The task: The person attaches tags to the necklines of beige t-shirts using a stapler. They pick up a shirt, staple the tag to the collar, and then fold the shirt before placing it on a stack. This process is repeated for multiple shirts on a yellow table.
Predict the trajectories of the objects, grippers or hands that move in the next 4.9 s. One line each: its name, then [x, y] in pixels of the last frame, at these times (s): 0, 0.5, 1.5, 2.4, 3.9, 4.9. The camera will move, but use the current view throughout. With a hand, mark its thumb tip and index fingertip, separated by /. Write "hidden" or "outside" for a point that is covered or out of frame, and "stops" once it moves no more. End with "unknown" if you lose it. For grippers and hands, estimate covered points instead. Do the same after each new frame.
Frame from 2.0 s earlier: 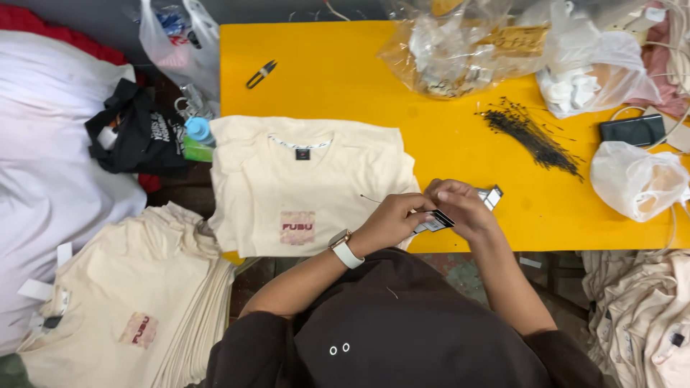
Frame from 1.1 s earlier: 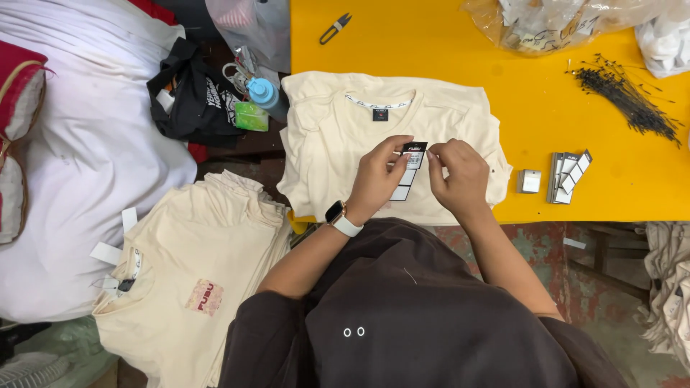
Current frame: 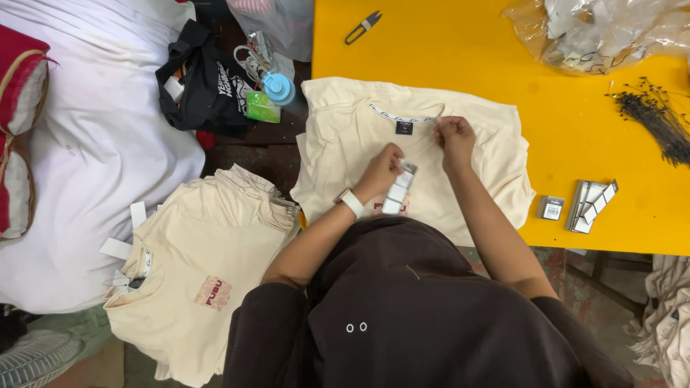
long black-and-white hang tag: [399, 189] [398, 179] [398, 179] [401, 156] [395, 177] [396, 184]
thin black tag string: [429, 129] [424, 128] [414, 129] [402, 120] [393, 152] [387, 163]
left hand: [402, 172]/[403, 157] [403, 126]/[400, 130] [404, 148]/[406, 146] [400, 129]/[398, 125] [394, 154]/[395, 156] [290, 199]/[296, 202]
right hand: [436, 122]/[440, 121] [426, 134]/[427, 122] [414, 138]/[419, 120] [402, 113]/[400, 106] [392, 150]/[389, 150] [517, 238]/[526, 245]

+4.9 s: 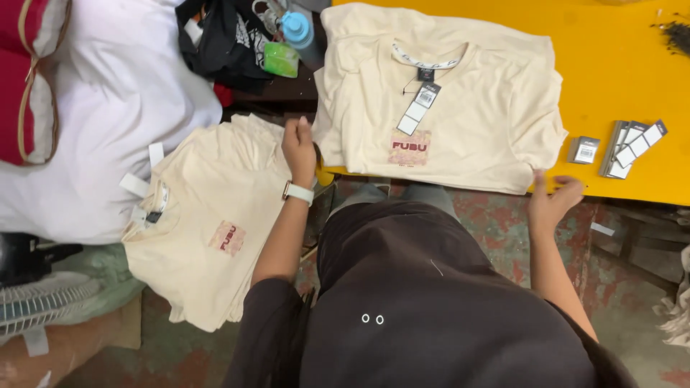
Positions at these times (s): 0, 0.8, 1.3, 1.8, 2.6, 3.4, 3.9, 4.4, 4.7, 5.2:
beige FUBU t-shirt: [437, 102] [432, 92] [408, 129] [418, 159] [338, 257] [330, 295] [126, 240] [213, 219] stops
beige FUBU t-shirt: hidden [453, 97] [453, 97] [453, 97] [453, 97] [453, 97] [453, 97] [453, 97] [453, 97] [443, 108]
long black-and-white hang tag: [418, 109] [431, 107] [378, 133] [378, 158] hidden hidden hidden [128, 193] stops
left hand: [307, 121]/[313, 130] [289, 119]/[273, 125] [283, 223]/[284, 215] [306, 264]/[308, 262] outside outside outside [279, 265]/[283, 258] [351, 186]/[355, 173] [347, 155]/[350, 150]
right hand: [546, 172]/[556, 181] [606, 90]/[610, 106] [568, 89]/[575, 81] [537, 159]/[537, 165] [449, 116]/[437, 76] [355, 174]/[336, 163] [261, 150]/[242, 153] [381, 216]/[376, 214] [511, 177]/[529, 164] [598, 76]/[615, 65]

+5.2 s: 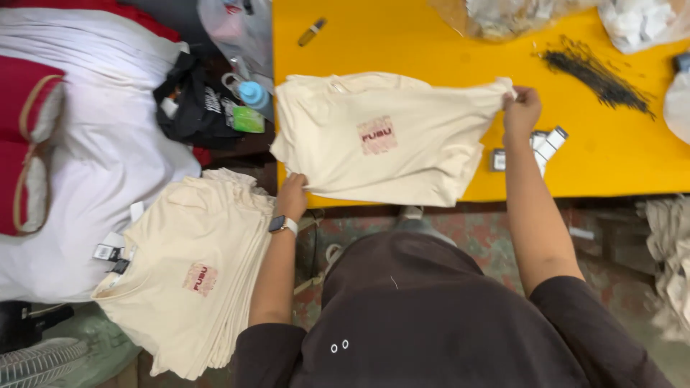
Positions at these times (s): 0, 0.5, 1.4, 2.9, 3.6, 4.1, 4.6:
beige FUBU t-shirt: [383, 140] [373, 136] stops
long black-and-white hang tag: [549, 145] [549, 145] [556, 147] [467, 132] [498, 116] [423, 130] [369, 126]
small barcode tag: [499, 160] [499, 160] [506, 159] [468, 114] [502, 111] [423, 111] [369, 123]
thin black tag string: hidden hidden hidden [622, 52] [498, 93] [451, 97] [378, 120]
left hand: [304, 191]/[305, 187] [422, 163]/[424, 153] [503, 164]/[496, 162] [467, 117]/[459, 114] [496, 115]/[495, 109] [421, 115]/[415, 97] [369, 129]/[373, 117]
right hand: [503, 97]/[513, 86] [497, 169]/[499, 145] [568, 132]/[574, 125] [633, 44]/[642, 41] [499, 91]/[503, 77] [454, 98]/[457, 92] [382, 124]/[383, 116]

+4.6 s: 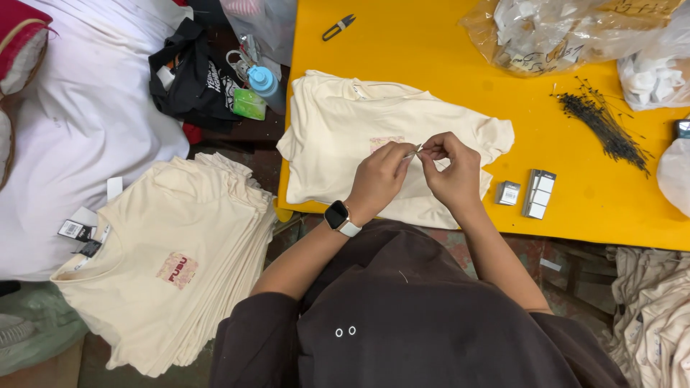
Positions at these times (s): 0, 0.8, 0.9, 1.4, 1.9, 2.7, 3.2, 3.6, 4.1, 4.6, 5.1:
beige FUBU t-shirt: [383, 151] [383, 151] [396, 150] [394, 153] [394, 157] [395, 159] [394, 156] stops
long black-and-white hang tag: [408, 155] [384, 128] [382, 125] [370, 163] [382, 164] [382, 164] [382, 164] [398, 150] [401, 151] [384, 139] [381, 134]
small barcode tag: [411, 153] [389, 151] [387, 150] [379, 149] [394, 154] [394, 154] [394, 154] [400, 144] [394, 137] [389, 130] [387, 128]
thin black tag string: [418, 151] [400, 103] [399, 99] [401, 138] [403, 122] [398, 123] [397, 124] [394, 118] [389, 112] [385, 105] [381, 100]
left hand: [407, 158]/[415, 148] [384, 146]/[389, 144] [381, 131]/[383, 123] [381, 144]/[377, 133] [386, 123]/[388, 120] [385, 126]/[386, 123] [386, 125]/[386, 121] [407, 165]/[410, 165] [412, 163]/[407, 167] [383, 109]/[381, 106] [379, 105]/[379, 106]
right hand: [420, 155]/[426, 148] [403, 114]/[401, 113] [407, 97]/[407, 92] [409, 136]/[408, 129] [407, 120]/[405, 111] [395, 124]/[399, 105] [395, 127]/[403, 111] [390, 125]/[389, 110] [382, 116]/[384, 112] [388, 94]/[385, 89] [383, 94]/[383, 88]

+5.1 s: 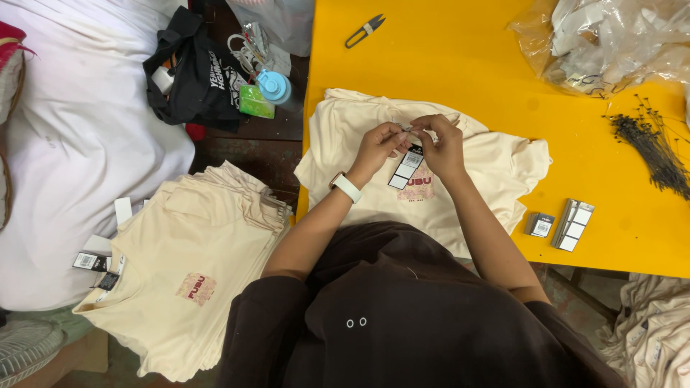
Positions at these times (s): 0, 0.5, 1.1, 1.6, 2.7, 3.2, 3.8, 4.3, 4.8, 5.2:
beige FUBU t-shirt: [418, 175] [418, 175] [418, 175] [415, 174] [333, 293] [270, 266] [192, 311] [180, 268] stops
beige FUBU t-shirt: hidden hidden hidden hidden [415, 208] [415, 208] [415, 208] [415, 208] [415, 208] [412, 190]
long black-and-white hang tag: [406, 168] [402, 175] [394, 193] [90, 278] stops
small barcode tag: [412, 157] [407, 169] [228, 216] [101, 249] stops
thin black tag string: [408, 129] [400, 148] [399, 174] [401, 153] hidden hidden hidden hidden hidden hidden
left hand: [405, 135]/[406, 136] [401, 151]/[403, 156] [394, 178]/[397, 183] [293, 202]/[296, 209] outside outside outside outside [302, 251]/[296, 240] [317, 198]/[315, 199]
right hand: [412, 129]/[412, 124] [403, 150]/[402, 149] [400, 183]/[400, 180] [504, 208]/[509, 214] [518, 228]/[521, 222] [390, 236]/[395, 233] [265, 239]/[254, 227] [280, 263]/[274, 251] [470, 258]/[482, 258] [495, 227]/[511, 219]

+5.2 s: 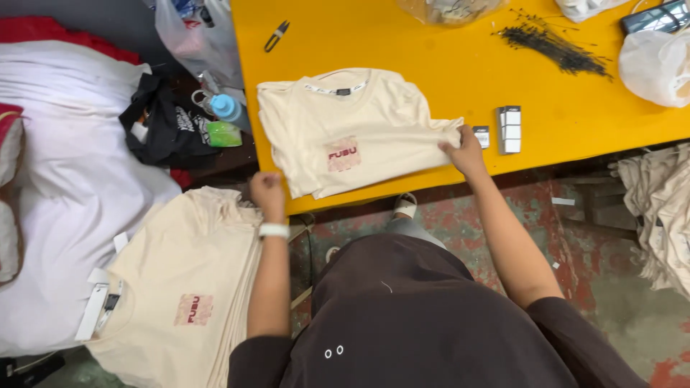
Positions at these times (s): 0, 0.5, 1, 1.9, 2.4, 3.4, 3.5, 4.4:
long black-and-white hang tag: [510, 129] [510, 129] [510, 129] [487, 102] [505, 82] [419, 107] [408, 108] [324, 124]
small barcode tag: [481, 137] [481, 137] [474, 135] [497, 82] [513, 74] [421, 87] [409, 89] hidden
thin black tag string: hidden hidden hidden hidden outside [448, 66] [425, 77] [366, 126]
left hand: [280, 176]/[277, 176] [413, 144]/[415, 138] [473, 134]/[467, 132] [498, 82]/[493, 67] [507, 76]/[509, 72] [420, 88]/[419, 68] [407, 90]/[405, 72] [353, 123]/[357, 124]
right hand: [442, 145]/[454, 133] [488, 146]/[486, 124] [519, 117]/[526, 95] [573, 36]/[580, 29] outside [449, 65]/[451, 55] [425, 78]/[429, 67] [359, 121]/[356, 117]

